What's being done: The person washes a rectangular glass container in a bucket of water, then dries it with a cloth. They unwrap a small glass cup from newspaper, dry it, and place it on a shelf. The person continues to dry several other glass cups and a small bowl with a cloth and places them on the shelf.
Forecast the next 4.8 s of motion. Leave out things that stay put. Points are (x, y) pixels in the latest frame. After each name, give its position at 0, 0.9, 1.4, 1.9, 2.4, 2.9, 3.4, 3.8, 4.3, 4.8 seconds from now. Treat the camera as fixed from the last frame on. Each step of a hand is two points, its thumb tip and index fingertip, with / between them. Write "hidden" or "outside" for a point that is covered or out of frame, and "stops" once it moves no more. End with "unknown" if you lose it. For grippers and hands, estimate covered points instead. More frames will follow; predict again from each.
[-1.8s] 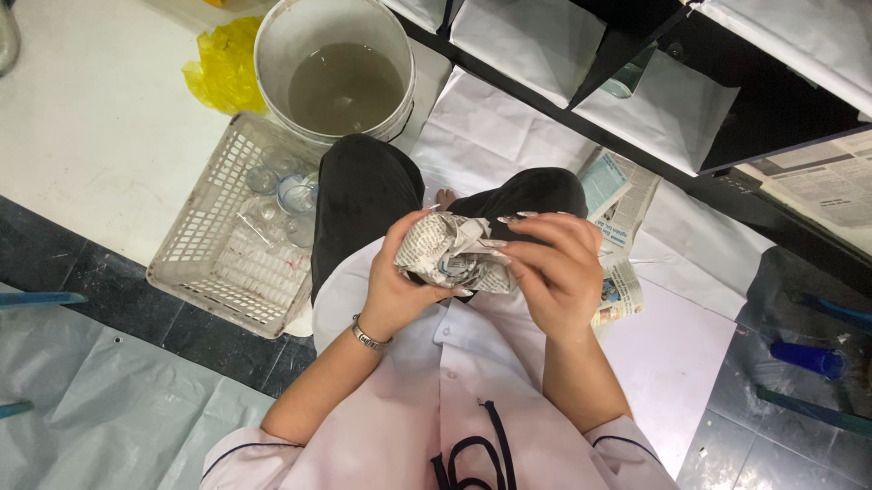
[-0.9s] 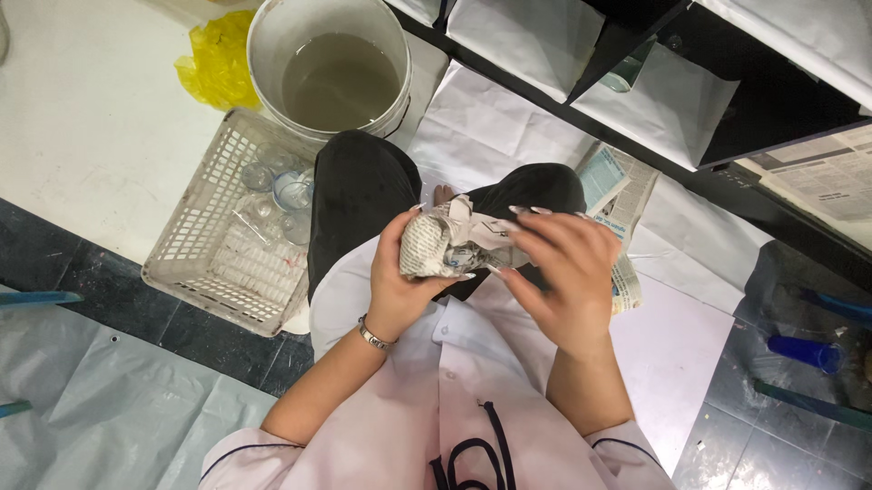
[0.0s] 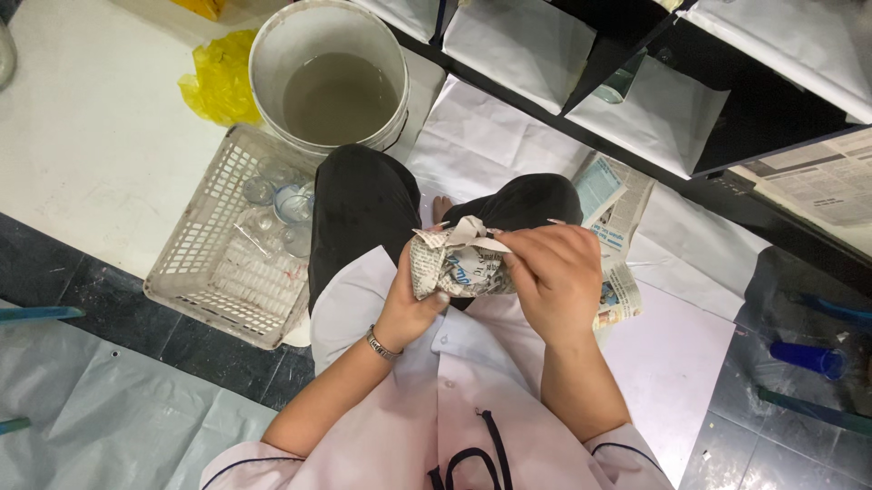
crumpled newspaper sheet: (461, 261) (436, 284) (438, 278) (438, 275) (440, 273) (434, 267) (468, 309) (454, 322) (404, 330) (460, 262)
small brown cup: hidden (440, 253) (445, 250) (450, 246) (454, 242) (480, 239) (470, 250) (434, 256) (347, 287) (284, 295)
left hand: (449, 294)/(433, 229) (380, 258)/(416, 232) (402, 256)/(427, 221) (416, 259)/(425, 233) (411, 252)/(422, 237) (428, 267)/(427, 237) (433, 319)/(452, 265) (414, 315)/(415, 217) (362, 311)/(349, 243) (300, 299)/(276, 289)
right hand: (505, 253)/(501, 235) (511, 304)/(487, 290) (466, 299)/(455, 270) (464, 297)/(459, 283) (471, 292)/(471, 274) (497, 265)/(503, 248) (493, 280)/(493, 259) (455, 285)/(457, 264) (395, 297)/(378, 279) (487, 237)/(476, 218)

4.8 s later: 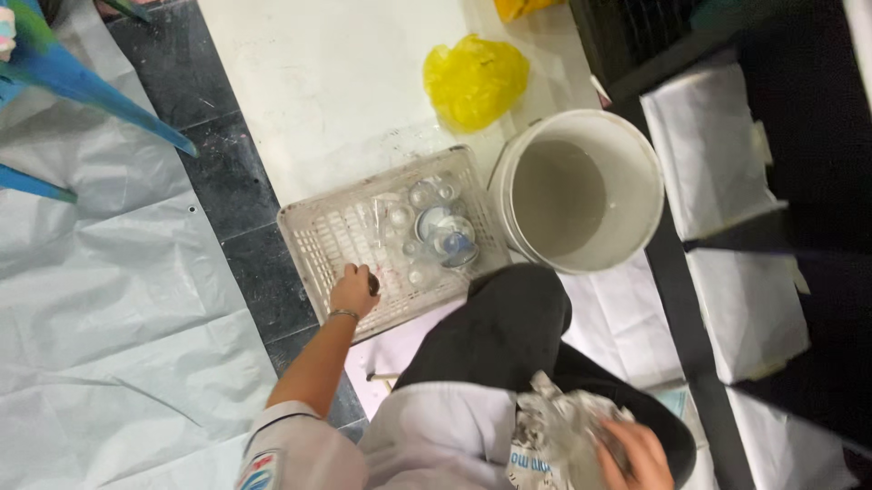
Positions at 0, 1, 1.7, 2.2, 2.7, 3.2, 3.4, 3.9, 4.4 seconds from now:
crumpled newspaper sheet: (559, 436) hidden (574, 367) (646, 474) outside outside outside (599, 468) (598, 453)
small brown cup: (371, 284) (374, 279) (388, 268) stops
left hand: (378, 297)/(367, 273) (371, 278)/(366, 263) (380, 262)/(374, 241) (636, 453)/(657, 358) (592, 450)/(593, 438) (629, 457)/(623, 426) (641, 430)/(637, 424) (623, 397)/(630, 349) (592, 412)/(580, 403)

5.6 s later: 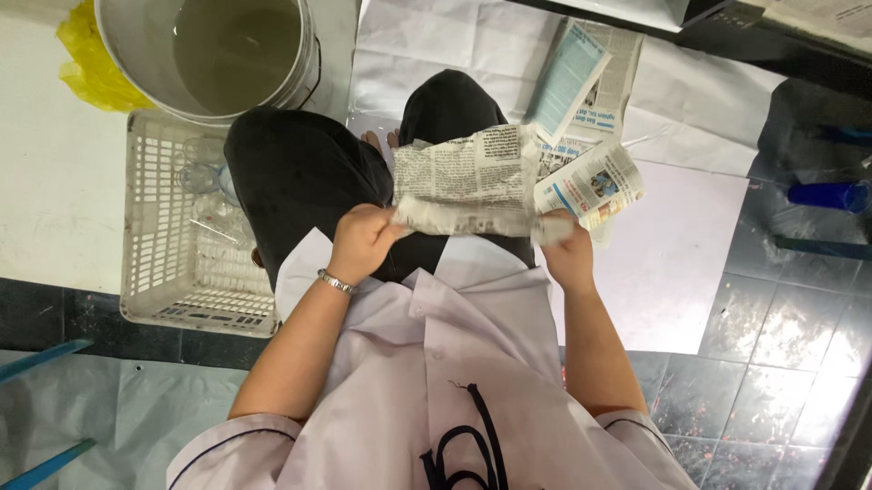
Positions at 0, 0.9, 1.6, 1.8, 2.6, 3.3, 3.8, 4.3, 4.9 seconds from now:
crumpled newspaper sheet: (466, 188) (463, 173) (462, 187) (463, 187) (452, 201) (451, 204) (465, 184) (473, 198) (485, 188)
left hand: (403, 221)/(409, 210) (399, 187)/(397, 199) (486, 223)/(489, 173) (488, 228)/(478, 170) (406, 180)/(387, 187) (407, 179)/(401, 182) (466, 194)/(442, 141) (486, 212)/(467, 153) (445, 249)/(450, 197)
right hand: (534, 228)/(533, 221) (532, 203)/(534, 195) (524, 218)/(525, 189) (527, 212)/(533, 181) (479, 192)/(486, 156) (475, 196)/(484, 160) (480, 200)/(480, 161) (510, 186)/(512, 171) (498, 266)/(492, 255)

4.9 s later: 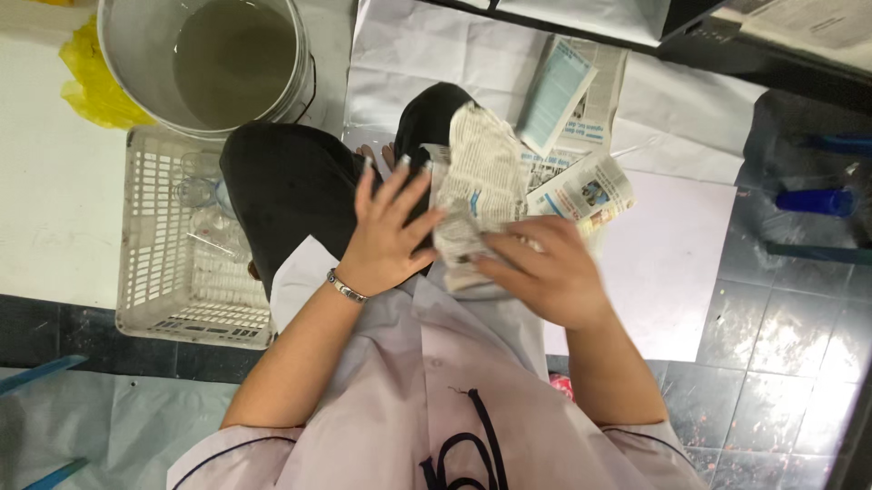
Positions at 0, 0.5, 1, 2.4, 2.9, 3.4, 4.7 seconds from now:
crumpled newspaper sheet: (480, 195) (474, 219) (470, 211) (480, 209) (482, 210) (473, 226) outside
left hand: (442, 255)/(446, 204) (423, 252)/(438, 241) (438, 213)/(420, 228) (481, 233)/(483, 176) (484, 236)/(471, 175) (447, 206)/(409, 160) (359, 203)/(379, 192)
right hand: (494, 271)/(487, 261) (527, 266)/(511, 229) (510, 229)/(514, 236) (484, 232)/(499, 194) (501, 225)/(511, 193) (507, 239)/(514, 224) outside

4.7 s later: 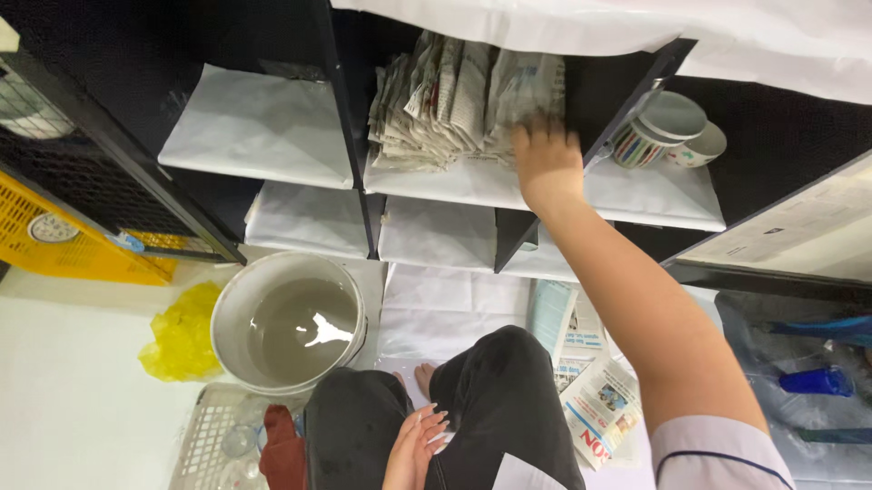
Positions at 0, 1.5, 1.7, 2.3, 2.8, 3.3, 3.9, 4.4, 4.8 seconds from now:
rust-red cloth: (282, 449) (321, 450) (292, 460) (456, 432) (509, 417) outside outside (434, 418) (396, 364)
left hand: (416, 421)/(430, 408) (332, 473)/(326, 488) (299, 473)/(300, 487) (434, 460)/(424, 484) outside/(498, 465) (375, 482)/(413, 445) outside/(492, 482) (475, 436)/(452, 387) (440, 366)/(421, 337)
right hand: (528, 161)/(525, 127) outside outside/(370, 489) (497, 384)/(489, 407) (555, 418)/(553, 434) (612, 399)/(593, 392) outside (538, 268)/(528, 280) (530, 250)/(530, 253)

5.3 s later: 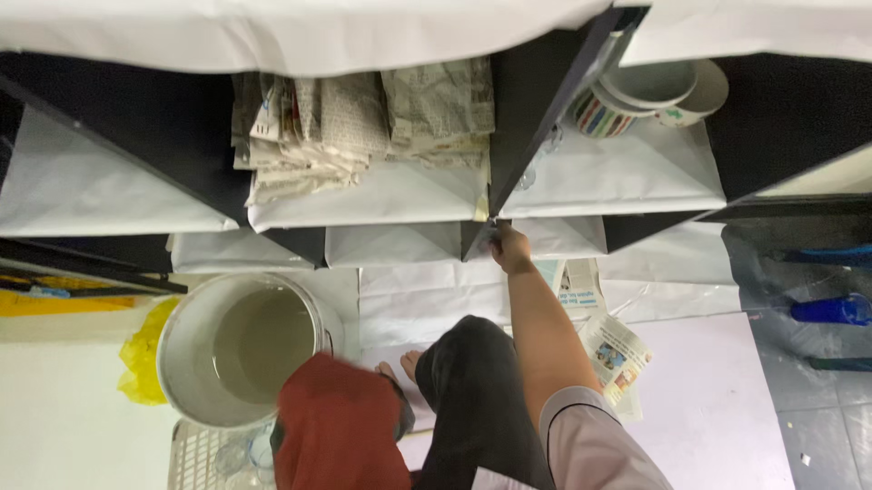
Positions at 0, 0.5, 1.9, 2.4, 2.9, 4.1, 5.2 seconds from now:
rust-red cloth: (338, 425) (388, 443) outside outside outside outside outside
green rectangular dish: (501, 229) (471, 377) outside outside outside outside outside
left hand: (371, 407)/(357, 385) (427, 405)/(407, 399) (451, 481)/(418, 449) (484, 488)/(449, 448) outside/(367, 472) (363, 485)/(358, 467) outside
right hand: (500, 221)/(495, 228) (497, 357)/(491, 354) outside/(497, 450) (464, 489)/(461, 436) (471, 476)/(480, 448) outside/(541, 447) outside

